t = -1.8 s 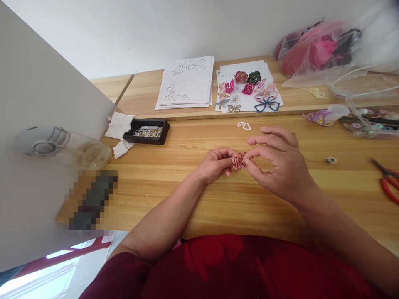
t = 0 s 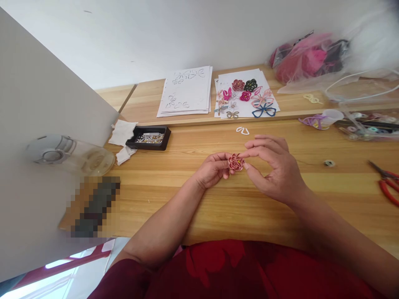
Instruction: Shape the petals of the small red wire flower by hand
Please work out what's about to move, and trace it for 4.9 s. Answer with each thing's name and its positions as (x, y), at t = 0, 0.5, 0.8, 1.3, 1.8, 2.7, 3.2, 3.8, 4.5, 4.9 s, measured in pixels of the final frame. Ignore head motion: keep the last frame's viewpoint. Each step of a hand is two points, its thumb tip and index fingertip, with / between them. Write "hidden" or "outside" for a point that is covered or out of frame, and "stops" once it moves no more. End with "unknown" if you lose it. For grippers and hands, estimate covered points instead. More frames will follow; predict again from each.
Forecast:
small red wire flower: (236, 163) (236, 164) (236, 165) (235, 161) (236, 161) (236, 169) stops
left hand: (235, 163)/(235, 161) (235, 163)/(235, 163) (234, 165)/(236, 164) (235, 163)/(237, 159) (236, 163)/(236, 159) (239, 171)/(239, 169) (240, 171)/(239, 170) stops
right hand: (249, 163)/(242, 158) (244, 164)/(241, 160) (247, 162)/(242, 160) (249, 160)/(245, 160) (247, 161)/(244, 160) (246, 165)/(243, 167) (244, 165)/(248, 170) (245, 167)/(253, 172) stops

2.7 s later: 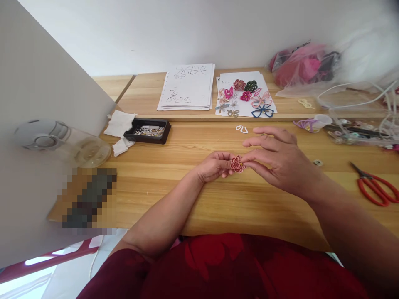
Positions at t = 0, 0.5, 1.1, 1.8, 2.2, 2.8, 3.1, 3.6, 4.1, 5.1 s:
right hand: (247, 160)/(244, 162) (245, 160)/(248, 164) (247, 161)/(253, 167) (246, 161)/(253, 169) (247, 162)/(254, 169) (247, 160)/(248, 165) (247, 156)/(245, 162) (248, 163)/(243, 159) (245, 163)/(241, 163) (253, 168)/(241, 174)

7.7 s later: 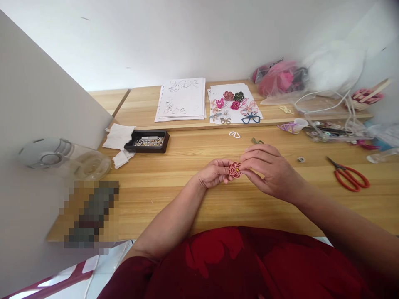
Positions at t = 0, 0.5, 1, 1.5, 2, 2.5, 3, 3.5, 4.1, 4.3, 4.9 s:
small red wire flower: (234, 169) (234, 169) (234, 169) (233, 168) (234, 166) (234, 166) (234, 166) (233, 161) stops
left hand: (235, 171)/(238, 168) (235, 171)/(238, 168) (236, 171)/(238, 167) (235, 169)/(238, 166) (235, 168)/(237, 165) (235, 169)/(237, 166) (235, 168)/(237, 165) (234, 164)/(235, 159) (234, 163)/(231, 160) stops
right hand: (244, 169)/(241, 171) (244, 168)/(239, 167) (245, 168)/(240, 169) (242, 165)/(240, 168) stops

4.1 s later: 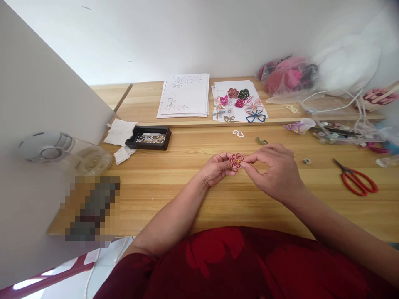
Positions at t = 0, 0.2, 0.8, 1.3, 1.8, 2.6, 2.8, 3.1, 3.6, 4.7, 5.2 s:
small red wire flower: (236, 160) (236, 161) (237, 162) (237, 162) (236, 162) (236, 163) (235, 163) (235, 163) (239, 165) (238, 159) (256, 169)
left hand: (237, 162)/(234, 159) (238, 163)/(235, 160) (239, 164)/(236, 162) (239, 164)/(238, 161) (237, 164)/(238, 162) (239, 164)/(237, 163) (239, 164)/(236, 162) (239, 165)/(236, 162) (240, 167)/(239, 164) (239, 162)/(236, 157) (265, 175)/(249, 166)
right hand: (245, 161)/(247, 164) (246, 161)/(248, 164) (246, 162)/(248, 166) (250, 162)/(249, 163) (245, 161)/(241, 164) (243, 160)/(243, 164) (243, 160)/(243, 164) (242, 160)/(242, 164) (253, 158)/(251, 161) (248, 168)/(248, 152) (262, 178)/(258, 166)

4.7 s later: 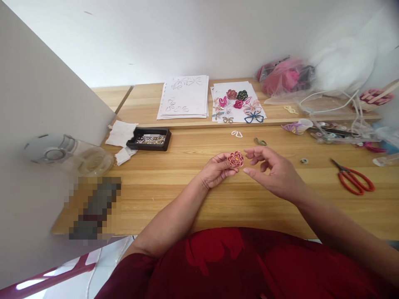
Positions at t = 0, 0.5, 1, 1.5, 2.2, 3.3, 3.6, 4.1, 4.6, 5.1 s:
small red wire flower: (236, 159) (253, 169) (275, 192) (283, 204) (286, 206) (276, 214) (282, 213) (276, 207) (275, 211) (274, 212)
left hand: (237, 162)/(234, 158) (261, 174)/(246, 166) (284, 198)/(255, 187) (300, 216)/(272, 202) (274, 208)/(276, 206) (268, 207)/(271, 210) (272, 207)/(276, 207) (262, 208)/(267, 206) (264, 208)/(266, 210) (262, 207)/(268, 212)
right hand: (245, 168)/(245, 152) (258, 177)/(254, 166) (276, 197)/(266, 185) (287, 206)/(277, 197) (288, 212)/(278, 202) (277, 218)/(268, 213) (282, 214)/(267, 204) (280, 211)/(262, 196) (277, 214)/(265, 208) (275, 215)/(264, 209)

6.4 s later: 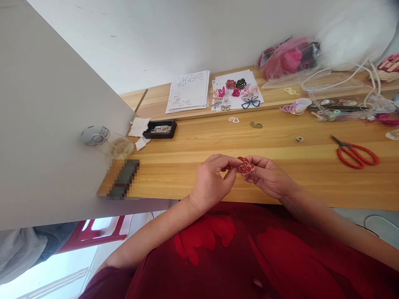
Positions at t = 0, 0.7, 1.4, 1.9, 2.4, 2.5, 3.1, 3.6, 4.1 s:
right hand: (245, 167)/(242, 166) (244, 168)/(243, 169) (243, 167)/(243, 169) (243, 167)/(242, 167) (246, 165)/(244, 162) (246, 165)/(244, 164) (243, 167)/(242, 167) (247, 163)/(247, 159) (247, 166)/(246, 162)

